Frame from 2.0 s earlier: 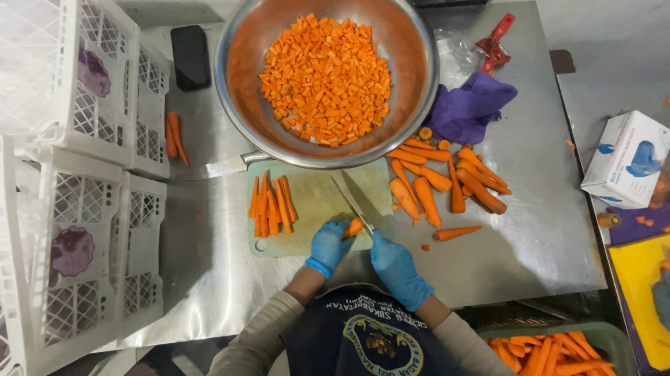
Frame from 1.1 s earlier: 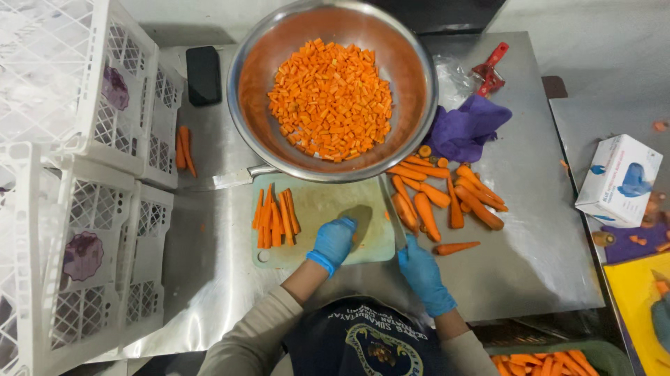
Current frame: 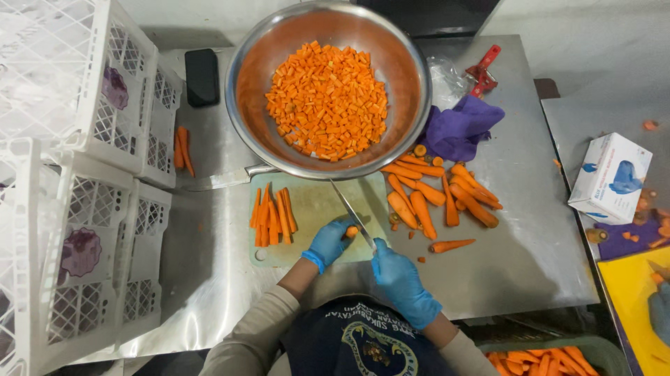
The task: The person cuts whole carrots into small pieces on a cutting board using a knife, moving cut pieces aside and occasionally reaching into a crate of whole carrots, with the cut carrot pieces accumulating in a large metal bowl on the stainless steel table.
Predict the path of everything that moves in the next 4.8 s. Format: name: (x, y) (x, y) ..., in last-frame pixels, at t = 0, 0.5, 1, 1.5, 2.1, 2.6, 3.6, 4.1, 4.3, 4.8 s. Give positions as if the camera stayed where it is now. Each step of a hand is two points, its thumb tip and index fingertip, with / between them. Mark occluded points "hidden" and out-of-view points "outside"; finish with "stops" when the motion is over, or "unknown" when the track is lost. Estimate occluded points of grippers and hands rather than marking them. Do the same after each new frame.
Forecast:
kitchen knife: (356, 218) (353, 222) (354, 228) (351, 229) (337, 217) (349, 222) (336, 228) (339, 226) (337, 227) (332, 229)
peeled carrot: (352, 232) (353, 235) (351, 236) (354, 237) (356, 236) (337, 230) stops
left hand: (355, 236)/(361, 221) (355, 239)/(363, 222) (348, 230)/(354, 204) (351, 239)/(348, 207) (355, 245)/(356, 232) (341, 233)/(327, 208) (340, 246)/(323, 201) (340, 246)/(323, 199) (336, 248)/(323, 200) (336, 255)/(320, 202)
right hand: (376, 256)/(376, 247) (375, 260)/(375, 248) (373, 261)/(374, 245) (371, 260)/(370, 246) (359, 247)/(359, 236) (362, 251)/(364, 235) (355, 254)/(354, 241) (355, 248)/(353, 235) (353, 251)/(353, 238) (347, 251)/(346, 239)

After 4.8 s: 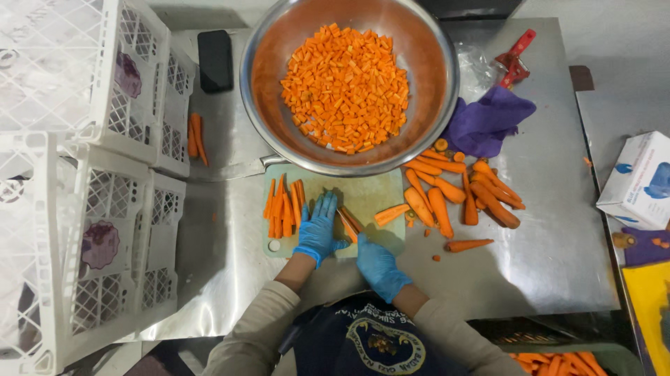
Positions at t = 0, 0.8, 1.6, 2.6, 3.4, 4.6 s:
kitchen knife: (347, 220) (416, 235) (394, 224) (361, 227) stops
peeled carrot: (349, 223) (319, 194) (309, 198) stops
carrot half: (390, 214) (390, 214) (362, 214) (362, 235) stops
left hand: (349, 247)/(334, 192) (332, 220)/(344, 209) (365, 218)/(355, 206) (344, 235)/(342, 202) (344, 237)/(343, 201) (351, 241)/(338, 199)
right hand: (361, 243)/(360, 231) (418, 270)/(427, 258) (397, 250)/(404, 239) (383, 251)/(379, 239) (381, 247)/(377, 234) (371, 249)/(373, 232)

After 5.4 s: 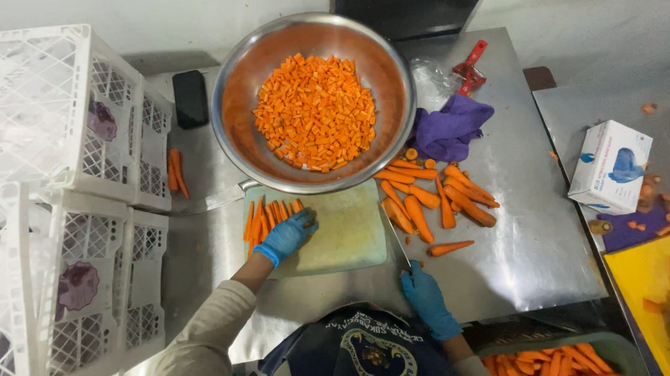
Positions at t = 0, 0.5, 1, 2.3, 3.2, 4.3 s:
kitchen knife: (400, 244) (429, 230) (369, 231) (362, 228) (374, 232) (358, 237)
thick peeled carrot: (398, 216) (403, 222) (360, 246) (357, 244) hidden (357, 247)
left hand: (311, 234)/(322, 222) (389, 218)/(406, 204) (354, 251)/(352, 237) (357, 254)/(353, 240) (359, 238)/(361, 232) (350, 254)/(345, 228)
right hand: (401, 271)/(407, 261) (426, 267)/(430, 257) (383, 262)/(385, 255) (378, 261)/(377, 253) (386, 258)/(389, 249) (379, 272)/(379, 262)

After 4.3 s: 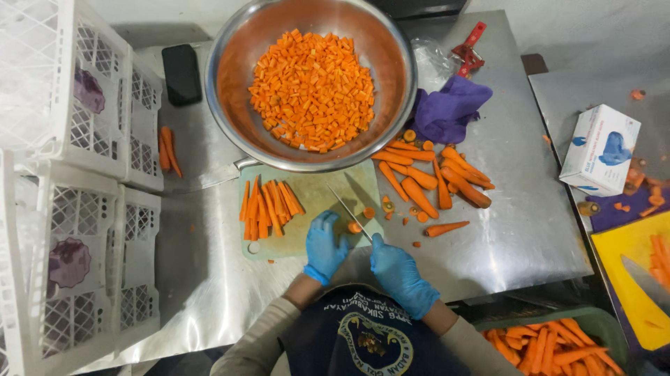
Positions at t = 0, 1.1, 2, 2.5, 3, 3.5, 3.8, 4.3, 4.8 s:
kitchen knife: (354, 218) (344, 216) (342, 211) (341, 217) (341, 219) (342, 216) (340, 217) (338, 220) (370, 214)
thick peeled carrot: (354, 228) (357, 232) (338, 221) (340, 224) (340, 226) (340, 223) (340, 225) (339, 224) (348, 231)
left hand: (347, 235)/(341, 209) (355, 241)/(356, 222) (339, 222)/(323, 201) (338, 228)/(328, 193) (341, 230)/(327, 195) (337, 229)/(326, 190) (337, 234)/(324, 195) (337, 237)/(323, 196) (344, 236)/(356, 221)
right hand: (375, 252)/(375, 243) (365, 250)/(365, 231) (358, 243)/(357, 230) (361, 246)/(357, 228) (358, 242)/(354, 228) (361, 242)/(357, 230) (361, 245)/(355, 230) (352, 244)/(350, 229) (379, 241)/(386, 234)

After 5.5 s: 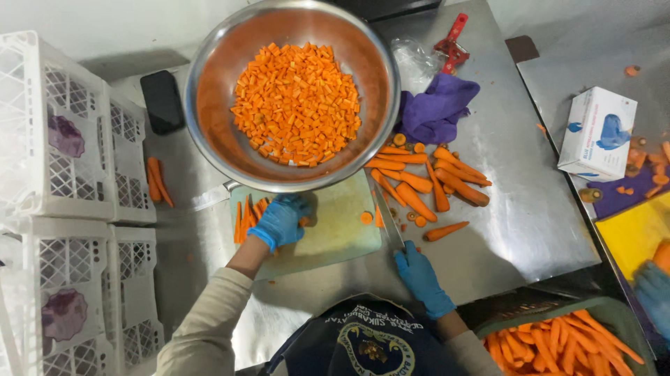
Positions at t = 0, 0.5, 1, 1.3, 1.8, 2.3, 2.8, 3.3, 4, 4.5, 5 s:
kitchen knife: (389, 221) (419, 215) (360, 225) (351, 222) (342, 226) (341, 223) (338, 225) (336, 227) (403, 226) (362, 241) (390, 229)
thick peeled carrot: (301, 220) (296, 208) stops
thick carrot half: (380, 215) (355, 221) (332, 226) (336, 230) (339, 233) (337, 230) (337, 230) (336, 231) (312, 217) (307, 206) (307, 206)
left hand: (307, 226)/(315, 209) (399, 218)/(395, 211) (339, 233)/(331, 231) (342, 241)/(325, 222) (342, 241)/(320, 204) (341, 239)/(323, 200) (340, 243)/(319, 204) (339, 248)/(317, 203) (319, 212)/(329, 207) (398, 201)/(415, 187) (410, 204)/(427, 180)
right hand: (395, 250)/(402, 247) (415, 246)/(419, 244) (373, 248)/(377, 240) (367, 245)/(367, 234) (365, 249)/(360, 237) (356, 240)/(355, 228) (358, 250)/(354, 238) (350, 243)/(351, 227) (409, 255)/(415, 248) (373, 264)/(374, 253) (390, 240)/(392, 228)

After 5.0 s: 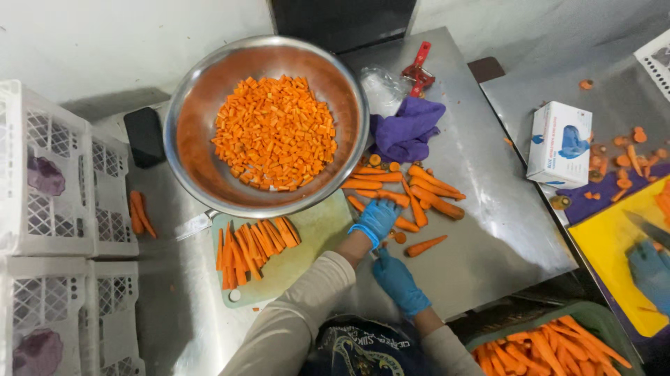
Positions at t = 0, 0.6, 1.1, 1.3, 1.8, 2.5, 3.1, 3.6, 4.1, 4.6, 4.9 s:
kitchen knife: (375, 249) (377, 239) (347, 231) (360, 229) (351, 230) (357, 230) (347, 238) (344, 237) (381, 233) (337, 240) (337, 239)
tapered peeled carrot: (401, 221) (337, 249) (339, 251) (337, 278) (343, 248) (345, 263) (340, 244) (333, 243) (359, 242) (335, 250) (337, 250)
left hand: (392, 222)/(407, 198) (332, 261)/(327, 242) (334, 266)/(332, 247) (337, 276)/(343, 260) (342, 259)/(339, 245) (335, 259)/(344, 248) (352, 259)/(339, 239) (347, 251)/(324, 229) (359, 254)/(354, 242) (340, 254)/(337, 236) (340, 254)/(339, 235)
right hand: (375, 259)/(377, 247) (381, 266)/(386, 251) (357, 254)/(357, 242) (363, 252)/(369, 243) (371, 261)/(372, 252) (364, 252)/(368, 237) (358, 263)/(360, 254) (359, 265)/(360, 255) (385, 262)/(387, 254) (364, 275)/(362, 262) (365, 276)/(363, 265)

